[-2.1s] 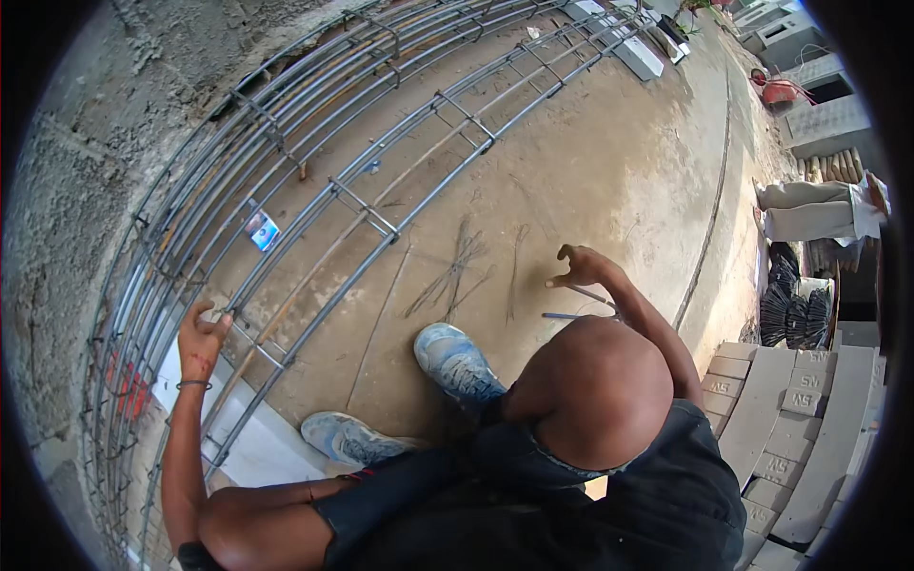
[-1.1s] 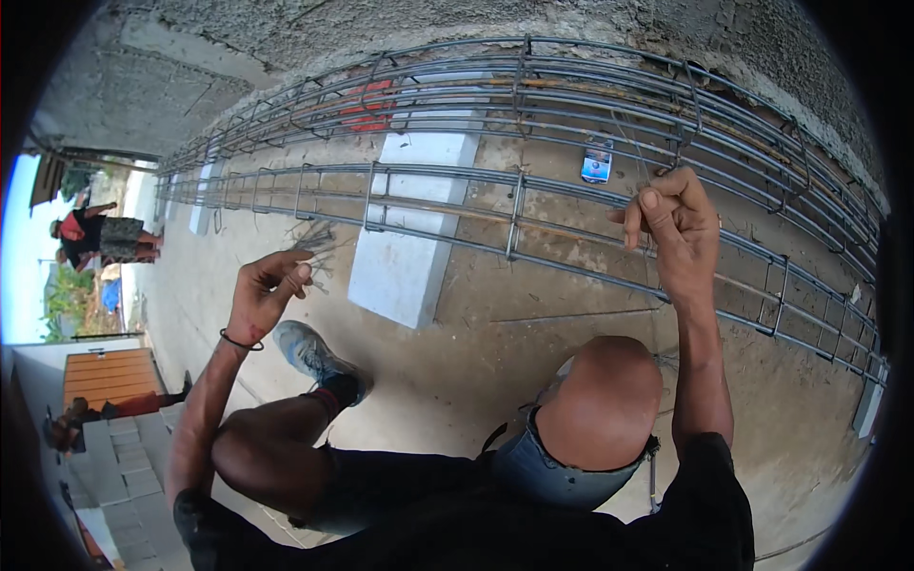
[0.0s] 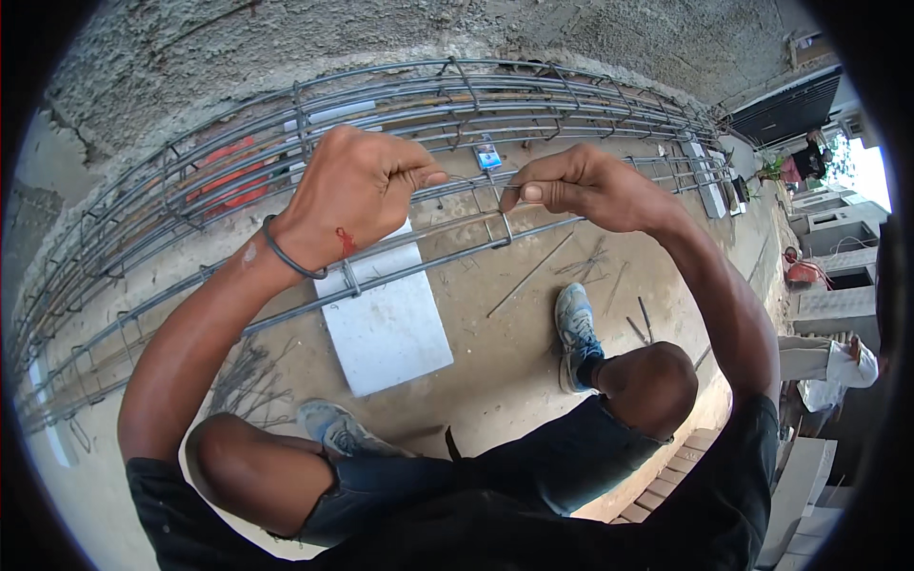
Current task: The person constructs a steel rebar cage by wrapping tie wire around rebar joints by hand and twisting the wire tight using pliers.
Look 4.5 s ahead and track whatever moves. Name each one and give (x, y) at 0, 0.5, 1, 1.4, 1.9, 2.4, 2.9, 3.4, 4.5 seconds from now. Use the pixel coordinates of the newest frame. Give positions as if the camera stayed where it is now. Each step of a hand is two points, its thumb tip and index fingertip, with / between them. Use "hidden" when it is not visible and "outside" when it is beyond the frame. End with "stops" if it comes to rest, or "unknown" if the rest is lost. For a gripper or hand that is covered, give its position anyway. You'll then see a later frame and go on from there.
thin steel tie wire: (480, 181) (516, 267) (537, 270) (541, 261) (513, 280) (494, 246) (505, 244) (503, 246) (504, 255)
left hand: (422, 169)/(419, 167) (489, 274)/(480, 272) (517, 270)/(524, 278) (518, 249)/(535, 253) (506, 261)/(514, 261) (472, 230)/(466, 228) (491, 234)/(480, 233) (487, 235)/(490, 245) (498, 259)/(504, 249)
right hand: (526, 192)/(515, 191) (551, 285)/(544, 282) (567, 281)/(558, 264) (552, 275)/(548, 267) (525, 292)/(519, 285) (506, 256)/(499, 257) (521, 252)/(515, 254) (524, 252)/(516, 252) (521, 266)/(516, 263)

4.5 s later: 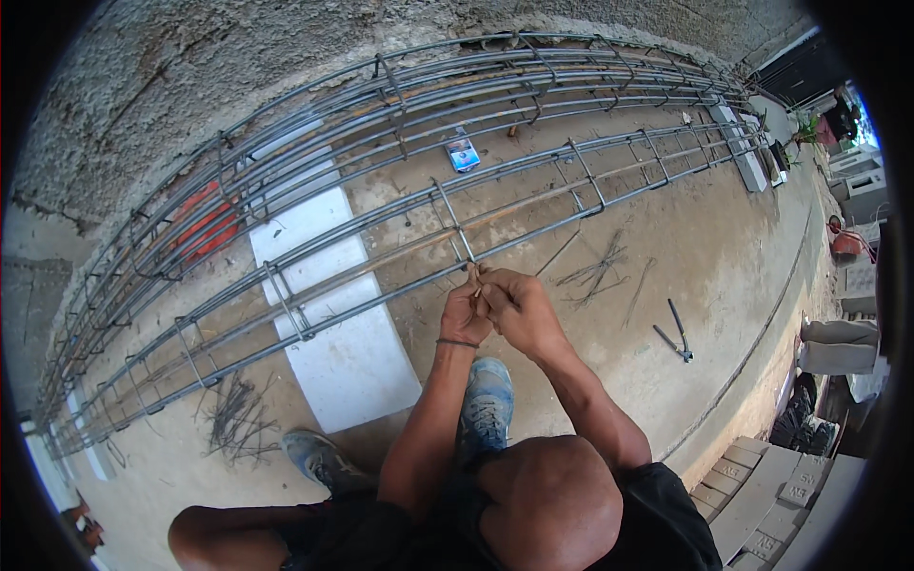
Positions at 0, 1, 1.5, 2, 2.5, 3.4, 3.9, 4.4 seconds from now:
steel pliers with blue handles: (677, 337) (677, 337) (677, 337) (671, 314) (661, 344) (758, 305) (502, 317) (485, 339)
thin steel tie wire: (476, 277) (473, 314) (470, 304) (472, 309) (474, 315) (474, 309) (483, 296) (482, 291)
left hand: (477, 279)/(483, 266) (460, 271)/(468, 272) (447, 275)/(453, 269) (461, 289)/(464, 281) (467, 287)/(466, 279) (465, 279)/(466, 272) (475, 278)/(472, 269) (476, 274)/(474, 266)
right hand: (486, 295)/(482, 290) (495, 335)/(498, 313) (686, 318)/(670, 331) (673, 322)/(668, 330) (670, 336)/(668, 343) (722, 326)/(715, 313) (519, 317)/(520, 307) (499, 322)/(502, 301)

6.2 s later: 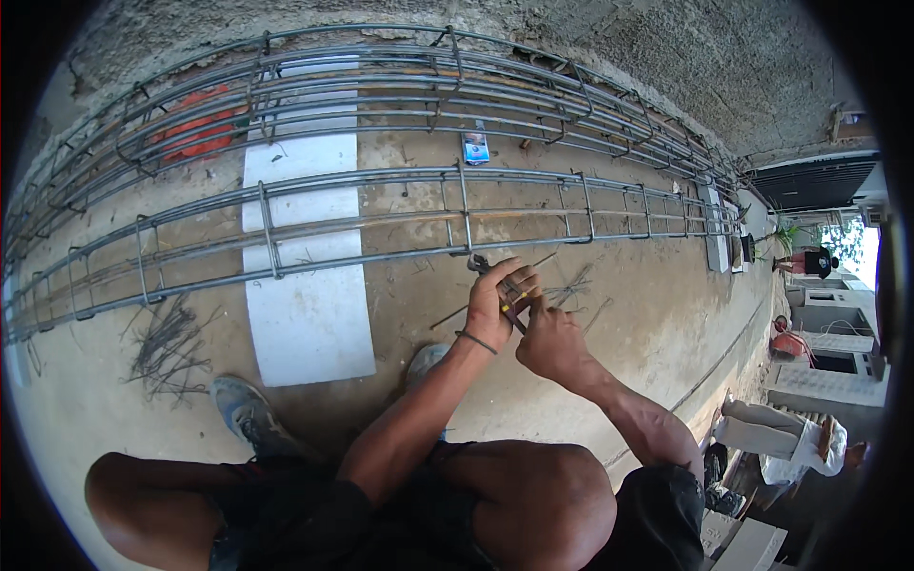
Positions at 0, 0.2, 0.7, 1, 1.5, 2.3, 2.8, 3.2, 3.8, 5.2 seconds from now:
steel pliers with blue handles: (506, 303) (508, 291) (499, 304) (512, 298) (496, 313) (514, 325) (537, 280) (522, 320) (529, 281) (495, 328)
left hand: (507, 255)/(512, 259) (503, 255)/(500, 272) (508, 263)/(509, 276) (513, 258)/(510, 277) (504, 273)/(493, 290) (508, 263)/(503, 282) (519, 239)/(527, 253) (514, 261)/(507, 281) (501, 238)/(501, 257) (476, 284)/(480, 281)
right hand: (524, 341)/(525, 324) (522, 338)/(538, 304) (508, 358)/(509, 347) (528, 348)/(544, 329) (488, 359)/(481, 363) (515, 350)/(495, 362) (577, 321)/(581, 298) (526, 343)/(519, 343) (559, 310)/(561, 290) (472, 321)/(458, 304)

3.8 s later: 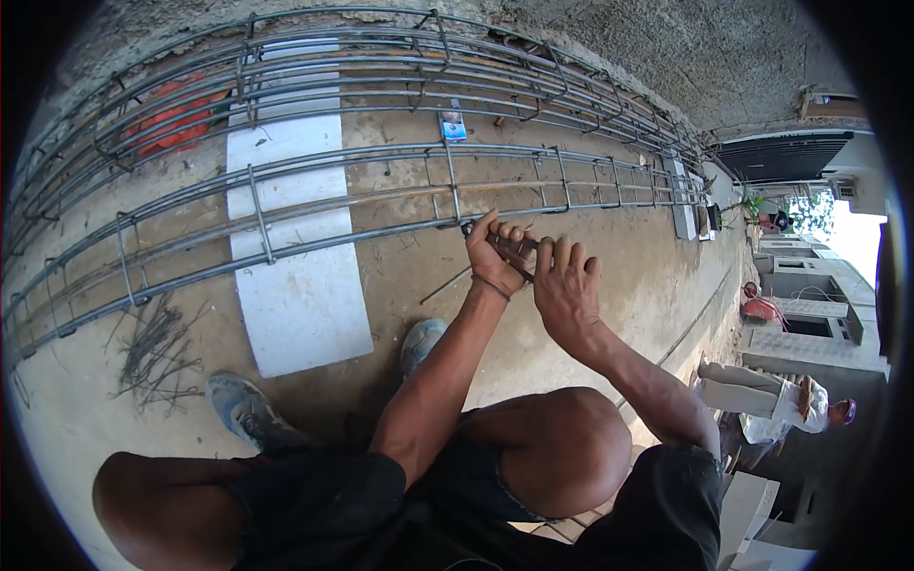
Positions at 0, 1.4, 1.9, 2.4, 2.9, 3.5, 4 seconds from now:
steel pliers with blue handles: (514, 251) (484, 299) stops
thin steel tie wire: hidden (468, 261) (341, 234) (366, 267) (313, 294) (309, 267) (307, 267)
left hand: (488, 211)/(489, 229) (471, 254)/(474, 251) (350, 229)/(351, 225) (361, 252)/(371, 251) (299, 275)/(311, 277) (280, 255)/(261, 244) (273, 258)/(254, 261)
right hand: (547, 276)/(548, 257) (469, 290)/(453, 276) (383, 281)/(372, 250) (376, 280)/(363, 288) (337, 308)/(335, 308) (343, 275)/(337, 269) (341, 281)/(334, 276)

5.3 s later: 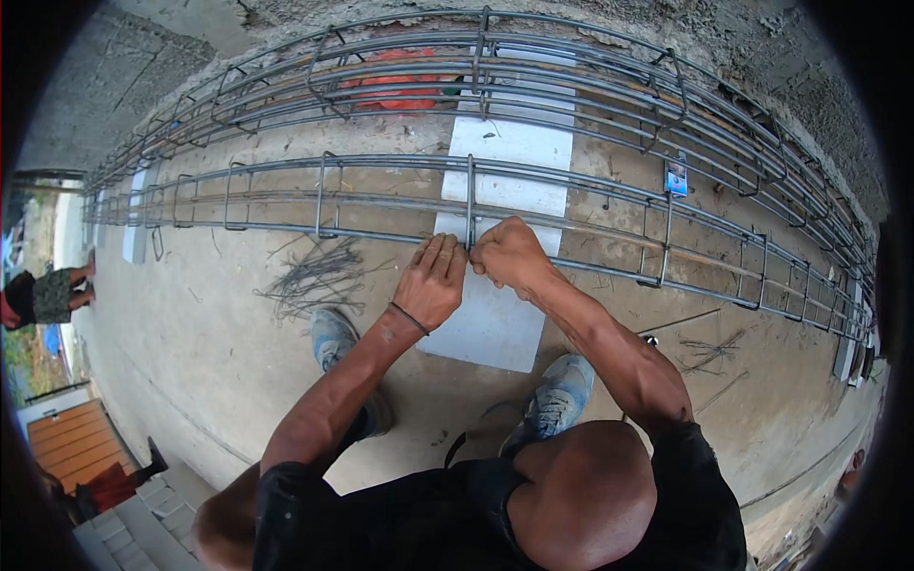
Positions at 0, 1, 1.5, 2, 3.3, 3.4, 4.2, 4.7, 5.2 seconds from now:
thin steel tie wire: (468, 256) (479, 239) (475, 249) (462, 247) (469, 255) (470, 258) (471, 255) (479, 255) (465, 248)
left hand: (457, 266)/(462, 247) (476, 241)/(465, 254) (465, 240)/(450, 240) (456, 239)/(442, 246) (454, 255)/(452, 269) (463, 268)/(463, 278) (473, 274)/(472, 274) (486, 243)/(480, 259) (447, 248)/(457, 245)
right hand: (488, 251)/(485, 262) (478, 227)/(487, 233) (480, 255)/(500, 246) (456, 256)/(487, 256) (485, 260)/(493, 264) (482, 256)/(493, 263) (480, 254)/(488, 263) (504, 265)/(490, 255) (487, 254)/(488, 222)

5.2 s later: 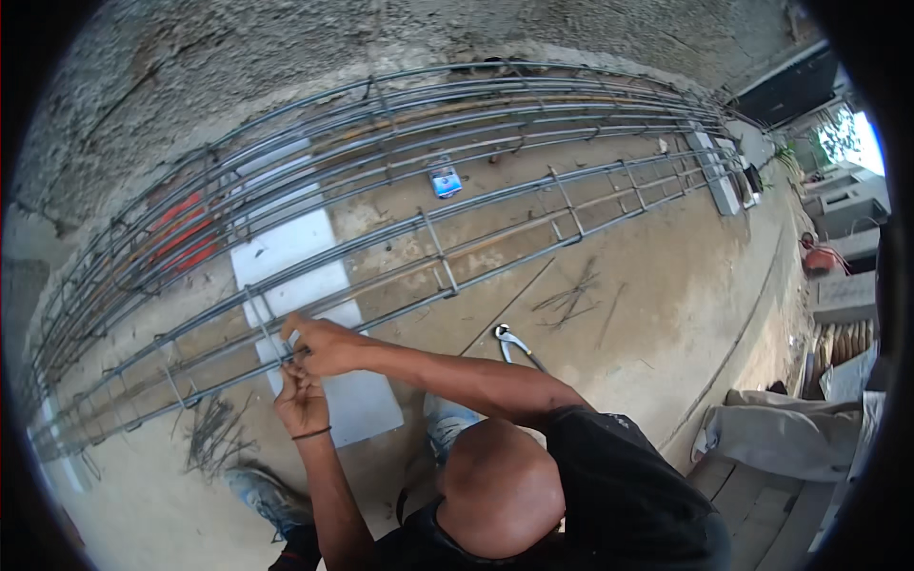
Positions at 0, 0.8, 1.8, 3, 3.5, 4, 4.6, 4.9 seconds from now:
left hand: (280, 369)/(286, 362) (319, 289)/(332, 284) (276, 308)/(285, 310) (310, 311)/(309, 324) (295, 310)/(303, 318) (298, 312)/(302, 330) (300, 307)/(305, 318) (311, 303)/(314, 308)
right hand: (305, 360)/(293, 333) (429, 375)/(430, 367) (438, 463)/(432, 458) (336, 517)/(394, 462) (328, 515)/(358, 489) (345, 524)/(365, 500) (346, 524)/(365, 499) (357, 512)/(372, 480)

